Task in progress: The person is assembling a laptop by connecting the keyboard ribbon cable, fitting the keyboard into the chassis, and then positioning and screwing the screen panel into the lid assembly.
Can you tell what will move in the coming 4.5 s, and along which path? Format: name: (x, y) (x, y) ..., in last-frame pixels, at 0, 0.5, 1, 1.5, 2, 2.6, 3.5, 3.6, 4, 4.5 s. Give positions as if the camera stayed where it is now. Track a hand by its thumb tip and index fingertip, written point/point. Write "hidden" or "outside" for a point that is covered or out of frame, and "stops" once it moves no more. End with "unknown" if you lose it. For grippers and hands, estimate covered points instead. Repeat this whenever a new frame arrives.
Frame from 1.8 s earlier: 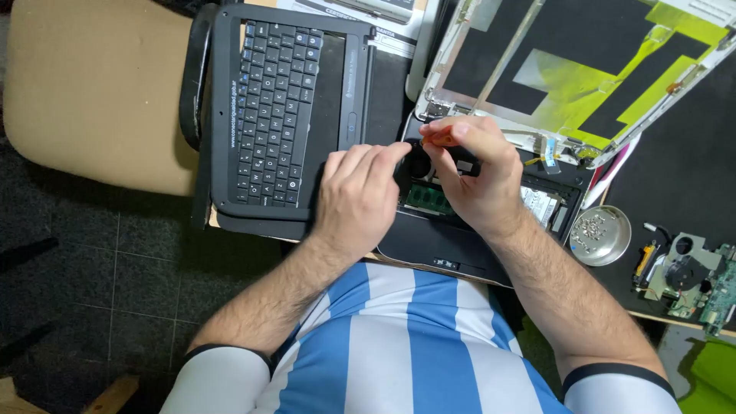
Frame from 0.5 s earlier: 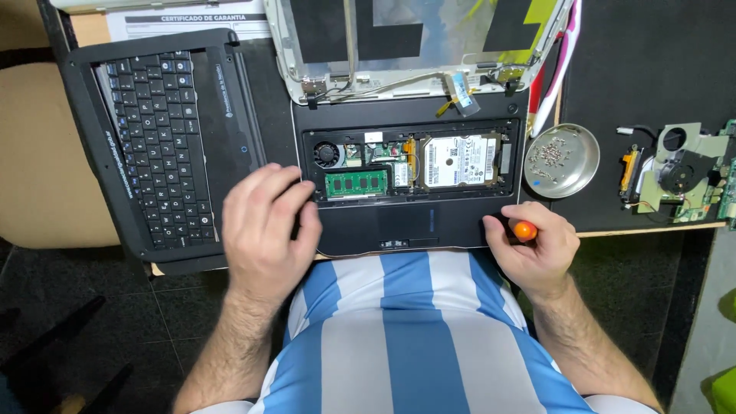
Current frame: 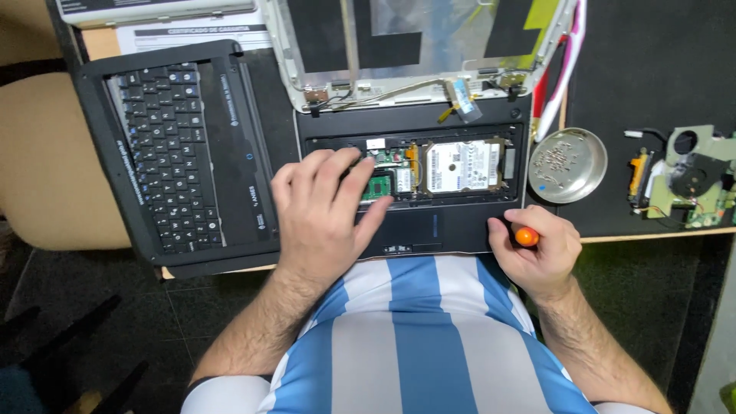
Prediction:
red-orange screwdriver: (526, 237) (519, 242) (640, 116) (623, 59) (621, 76) stops
black laptop keyboard: (168, 158) (168, 158) (168, 158) (168, 158) (168, 158) (168, 158) (179, 147) (176, 144) (76, 159) (76, 187)
silver metal plate with a rectangular cutout: hidden hidden hidden hidden hidden hidden hidden hidden (11, 145) outside
left hand: (386, 195)/(372, 163) (409, 204)/(382, 162) (398, 199)/(372, 152) (376, 194)/(364, 168) (243, 267)/(223, 244) (142, 288)/(148, 301) (218, 216)/(138, 180) (218, 216)/(138, 176) (157, 231)/(28, 192) (171, 258)/(16, 207)
right hand: (495, 212)/(509, 212) (490, 225)/(505, 216) (640, 120)/(670, 89) (605, 73)/(631, 35) (305, 268)/(279, 242) (249, 259)/(230, 246) (252, 271)/(241, 257) (253, 269)/(241, 257) (251, 268)/(247, 251) (244, 284)/(221, 235)

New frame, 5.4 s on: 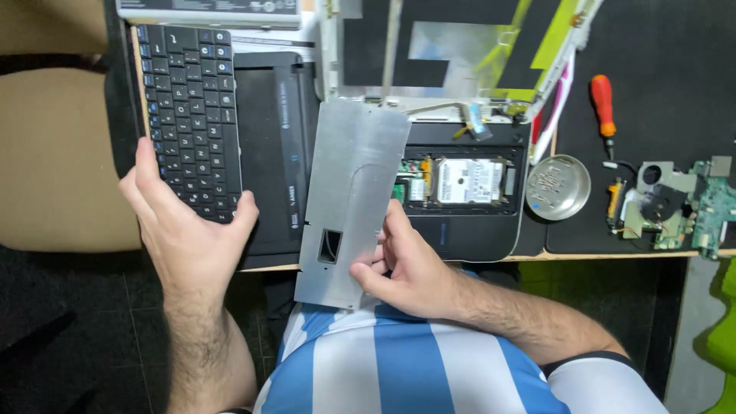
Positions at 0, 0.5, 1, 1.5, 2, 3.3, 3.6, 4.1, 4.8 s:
black laptop keyboard: (191, 127) (228, 116) stops
silver metal plate with a rectangular cutout: (351, 205) (363, 210) (416, 258) (425, 251) (427, 194) (426, 178) stops
left hand: (244, 196)/(142, 142) (269, 198)/(235, 176) (325, 263)/(333, 254) (335, 239)/(327, 240) (348, 197)/(330, 183) (343, 181)/(325, 161) (348, 184)/(326, 167) stops
right hand: (354, 267)/(351, 214) (367, 261)/(364, 212) (488, 267)/(490, 253) (499, 247)/(510, 252) (482, 223)/(503, 189) (503, 212)/(499, 205) (522, 215)/(523, 200) (503, 219)/(496, 200) (499, 185)/(496, 172)

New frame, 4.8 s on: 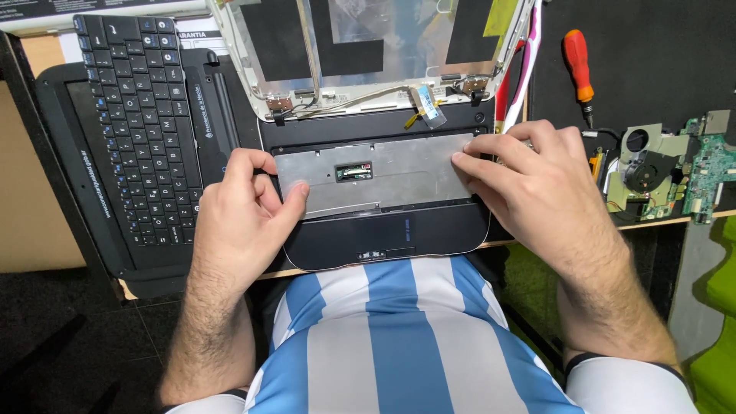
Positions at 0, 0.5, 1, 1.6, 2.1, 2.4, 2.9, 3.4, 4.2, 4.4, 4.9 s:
left hand: (300, 189)/(271, 177) (305, 190)/(270, 174) (304, 186)/(299, 168) (278, 196)/(298, 161) (281, 192)/(293, 171) (282, 187)/(298, 172) (299, 183)/(308, 170) (357, 175)/(354, 168) (361, 159)/(344, 168) (360, 157)/(343, 169) (282, 195)/(275, 200)
right hand: (463, 173)/(457, 160) (470, 176)/(445, 161) (433, 198)/(406, 170) (374, 270)/(359, 185) (374, 268)/(361, 184) (375, 266)/(362, 183) (369, 269)/(387, 192) (380, 240)/(393, 199) (383, 233)/(393, 201) (383, 231)/(393, 201) (408, 213)/(413, 195)

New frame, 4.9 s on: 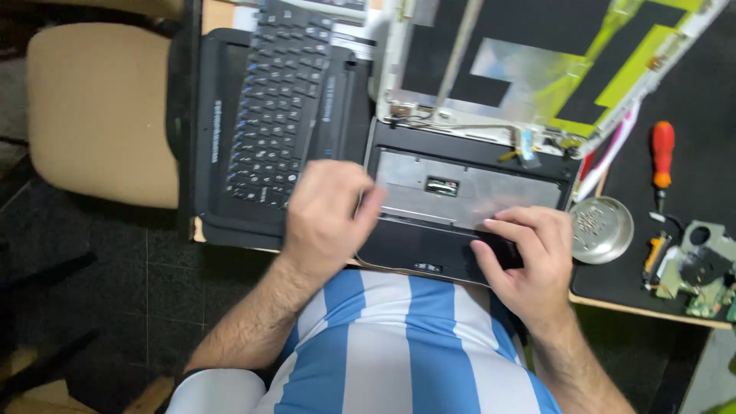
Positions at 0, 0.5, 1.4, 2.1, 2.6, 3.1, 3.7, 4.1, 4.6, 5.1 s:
black laptop keyboard: (278, 106) (288, 93) (464, 248) (457, 246) (455, 237) (451, 239) (446, 240) stops
left hand: (379, 187)/(374, 189) (298, 163)/(222, 97) (391, 239)/(393, 247) (442, 239)/(428, 244) (441, 202)/(433, 202) (443, 186)/(431, 191) (434, 188)/(427, 182) stops
right hand: (477, 239)/(487, 224) (473, 232)/(481, 224) (531, 284)/(528, 286) (462, 246)/(471, 233) (472, 225)/(467, 209) (450, 220)/(452, 195) stops

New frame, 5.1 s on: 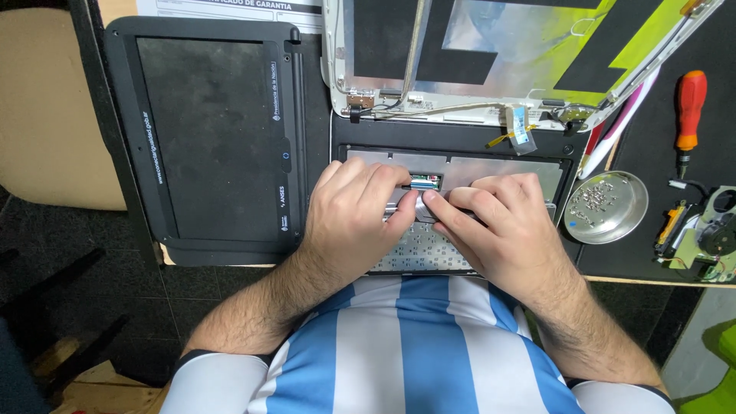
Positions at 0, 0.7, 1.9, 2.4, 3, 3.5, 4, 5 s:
left hand: (410, 184)/(401, 184) (411, 185)/(400, 185) (419, 223)/(413, 190) (420, 220)/(412, 193) (414, 212)/(411, 193) stops
right hand: (436, 216)/(429, 196) (436, 217)/(429, 195) (439, 212)/(429, 191) (439, 216)/(432, 193) (434, 217)/(430, 194) (432, 207)/(426, 190) (433, 208)/(427, 191) (426, 192)/(429, 188)

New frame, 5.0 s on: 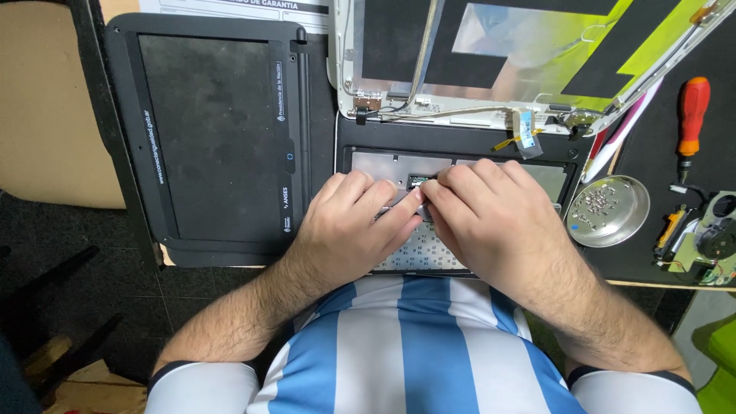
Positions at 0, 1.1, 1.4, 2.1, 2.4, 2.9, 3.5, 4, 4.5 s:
black laptop keyboard: (430, 240) (454, 247) (450, 255) (455, 205) (455, 194) stops
left hand: (419, 212)/(414, 195) (421, 299)/(423, 227) (400, 294)/(408, 242) (382, 196)/(388, 161) (384, 191)/(385, 150) (399, 205)/(406, 179) (398, 208)/(395, 181) (417, 224)/(393, 181) (436, 225)/(441, 178)
right hand: (431, 194)/(434, 190) (476, 275)/(491, 236) (485, 288)/(507, 239) (541, 210)/(569, 175) (529, 212)/(558, 176) (530, 214)/(538, 216) (526, 214)/(536, 219) (510, 210)/(511, 224) (458, 232)/(464, 190)

